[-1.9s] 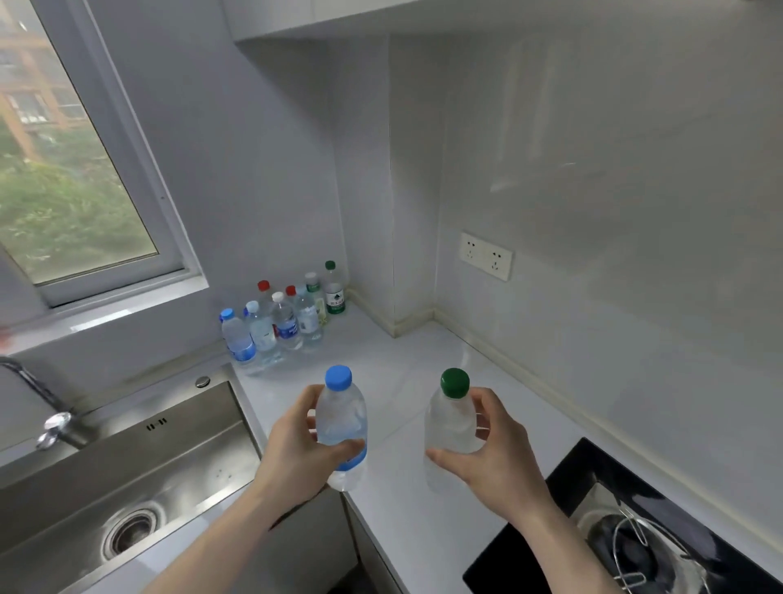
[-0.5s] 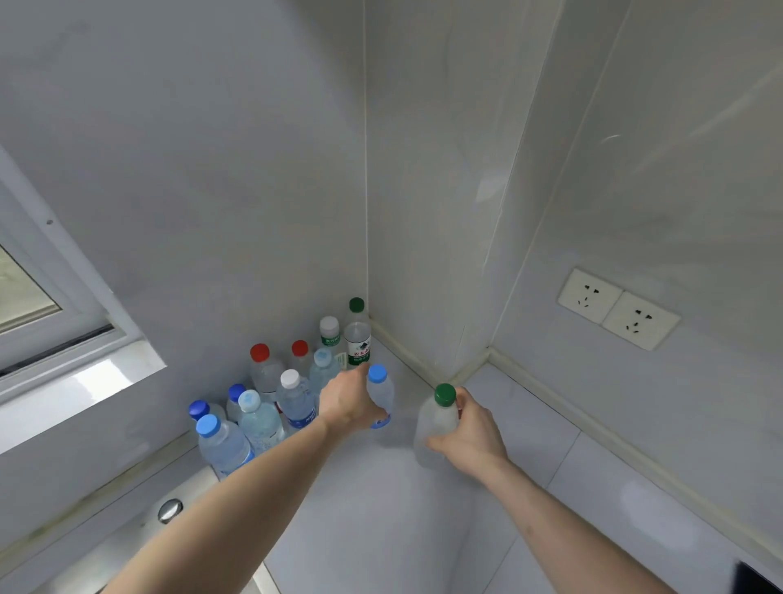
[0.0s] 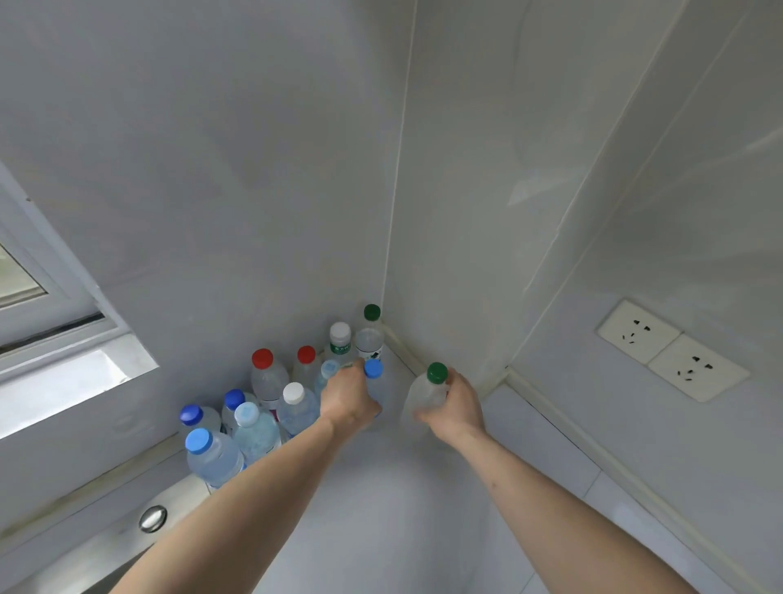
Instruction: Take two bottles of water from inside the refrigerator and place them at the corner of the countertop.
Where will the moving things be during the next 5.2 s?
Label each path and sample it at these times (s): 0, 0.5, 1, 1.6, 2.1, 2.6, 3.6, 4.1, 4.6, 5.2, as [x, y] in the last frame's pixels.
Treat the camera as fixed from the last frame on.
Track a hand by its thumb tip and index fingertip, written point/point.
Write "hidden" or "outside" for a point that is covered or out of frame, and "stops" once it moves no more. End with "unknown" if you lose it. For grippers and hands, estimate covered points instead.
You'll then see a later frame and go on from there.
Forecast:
green-capped unlabelled water bottle: [423, 399] [395, 374] [399, 371] stops
left hand: [374, 407]/[367, 376] [364, 371]/[374, 352] [360, 389]/[375, 363] [398, 582]/[418, 542] outside unknown
right hand: [413, 416]/[432, 384] [391, 385]/[397, 365] [399, 393]/[404, 357] outside/[511, 526] outside unknown

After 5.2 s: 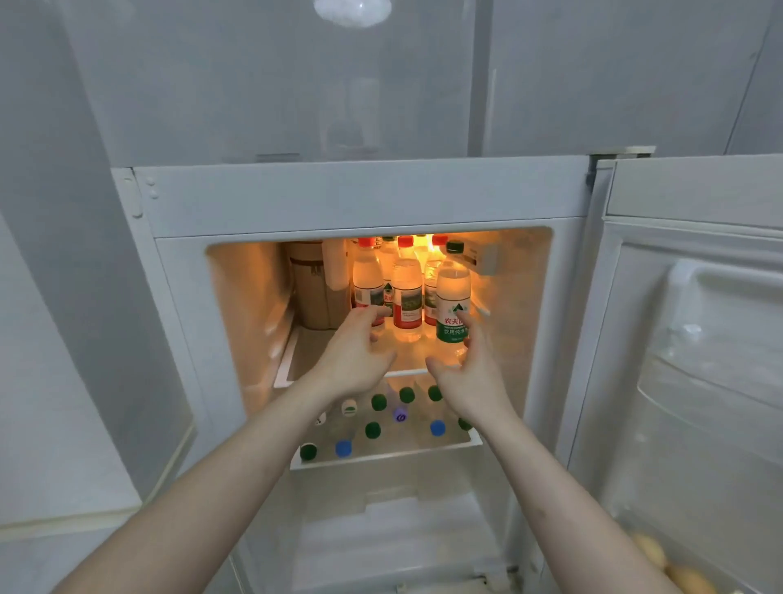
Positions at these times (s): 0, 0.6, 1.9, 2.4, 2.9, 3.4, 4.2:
red-capped water bottle with red label: [407, 291] [406, 297] [309, 477] outside hidden hidden hidden
green-capped water bottle with green label: [453, 300] [449, 295] [398, 405] outside hidden hidden hidden
left hand: [396, 351]/[391, 306] [426, 276]/[399, 244] [327, 464]/[294, 419] outside unknown
right hand: [427, 356]/[456, 307] [430, 299]/[444, 279] [369, 437]/[397, 380] outside unknown

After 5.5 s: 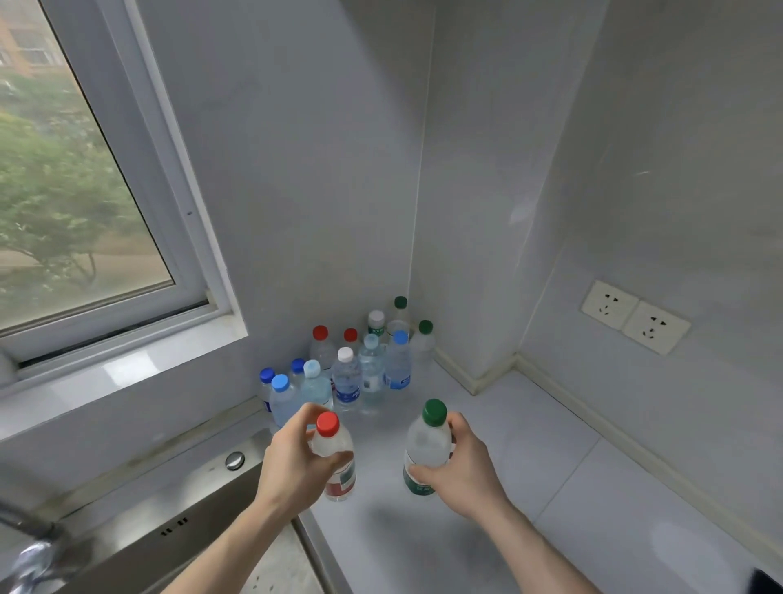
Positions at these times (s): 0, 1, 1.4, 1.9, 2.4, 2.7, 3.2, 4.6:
red-capped water bottle with red label: [334, 457] [305, 437] [304, 437] [303, 436] [300, 437] [300, 437] hidden hidden
green-capped water bottle with green label: [427, 448] [349, 424] [338, 428] [336, 422] [332, 419] [332, 419] hidden hidden
left hand: [353, 457]/[332, 424] [315, 427]/[301, 406] [300, 420]/[298, 399] [299, 433]/[290, 398] [355, 462]/[367, 439] [532, 491]/[554, 474] unknown
right hand: [410, 470]/[431, 435] [337, 435]/[349, 402] [328, 440]/[334, 407] [329, 436]/[350, 395] [435, 474]/[447, 421] [612, 569]/[647, 503] unknown

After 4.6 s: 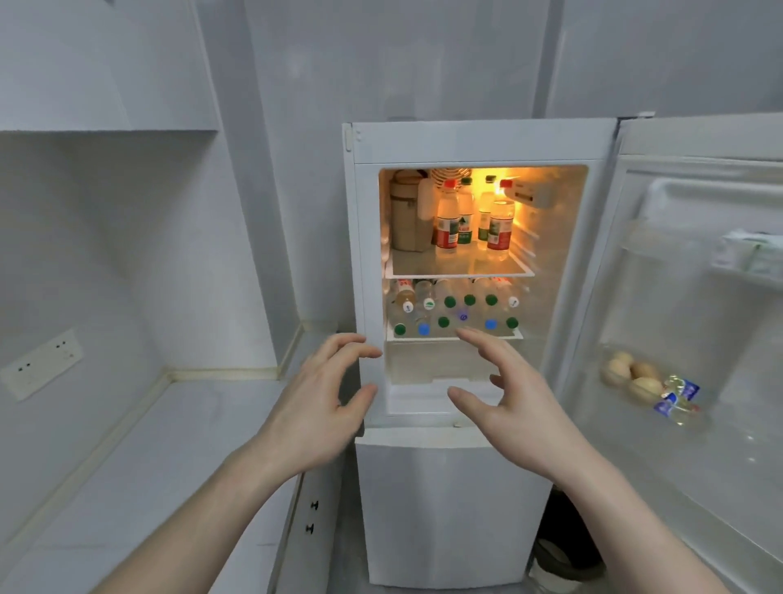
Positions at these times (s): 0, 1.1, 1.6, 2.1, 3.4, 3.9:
red-capped water bottle with red label: [447, 218] [447, 218] [447, 218] [450, 226] [441, 237] [383, 322]
red-capped water bottle with red label: [500, 218] [500, 218] [500, 218] [492, 223] [487, 228] [437, 268]
left hand: [375, 381]/[384, 350] [461, 247]/[452, 225] [467, 233]/[452, 211] [462, 216]/[440, 207] [455, 243]/[438, 219] [404, 325]/[377, 294]
right hand: [454, 386]/[456, 325] [481, 245]/[504, 221] [482, 244]/[510, 228] [479, 242]/[502, 235] [469, 250]/[487, 235] [414, 302]/[424, 276]

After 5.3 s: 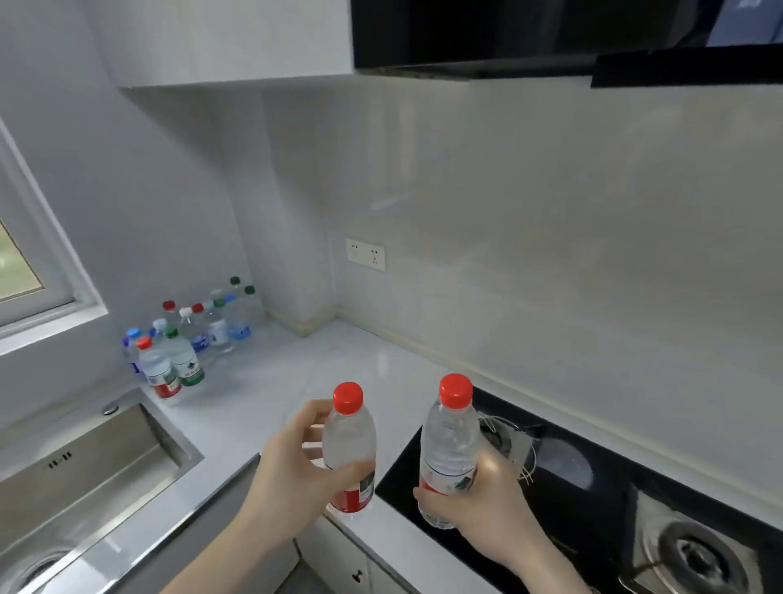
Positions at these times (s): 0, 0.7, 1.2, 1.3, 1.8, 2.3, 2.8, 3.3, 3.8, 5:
red-capped water bottle with red label: [350, 449] [254, 367] [214, 340] [209, 339] [203, 334] [200, 337] [200, 332] [196, 326] [193, 323] hidden
red-capped water bottle with red label: [449, 453] [335, 361] [283, 343] [275, 343] [261, 348] [252, 348] [240, 346] stops
left hand: [366, 468]/[350, 414] [271, 376]/[251, 344] [229, 344]/[216, 320] [226, 341]/[214, 320] [216, 337]/[206, 324] [207, 343]/[201, 332] [193, 324]/[200, 318] [187, 318]/[193, 318] [187, 325]/[195, 309] [360, 368]/[382, 358]
right hand: [426, 497]/[441, 457] [319, 379]/[327, 357] [259, 345]/[270, 330] [253, 345]/[262, 330] [236, 344]/[248, 331] [232, 336]/[240, 333] [218, 333]/[225, 328] [213, 329]/[219, 326] [217, 324]/[234, 305] [382, 400]/[404, 372]

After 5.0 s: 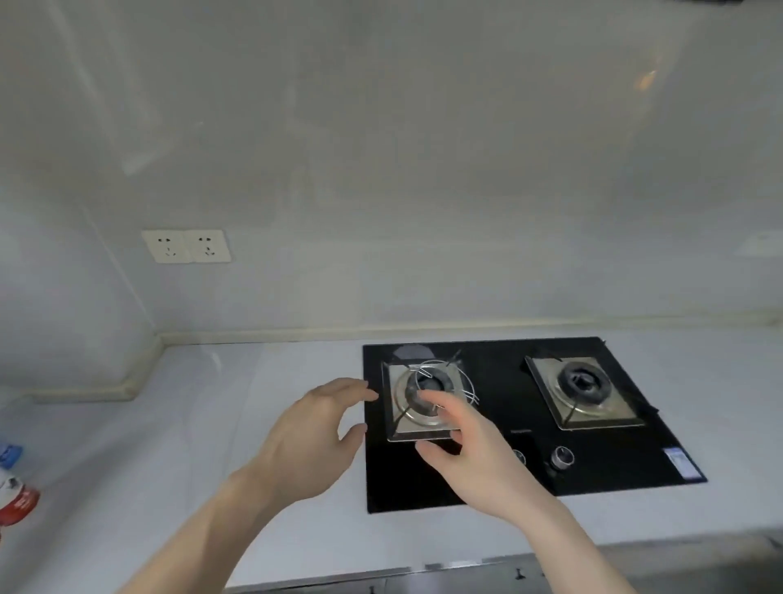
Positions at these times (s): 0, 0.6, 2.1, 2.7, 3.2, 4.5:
left hand: [360, 417]/[377, 387] outside outside unknown
right hand: [419, 439]/[420, 389] outside unknown

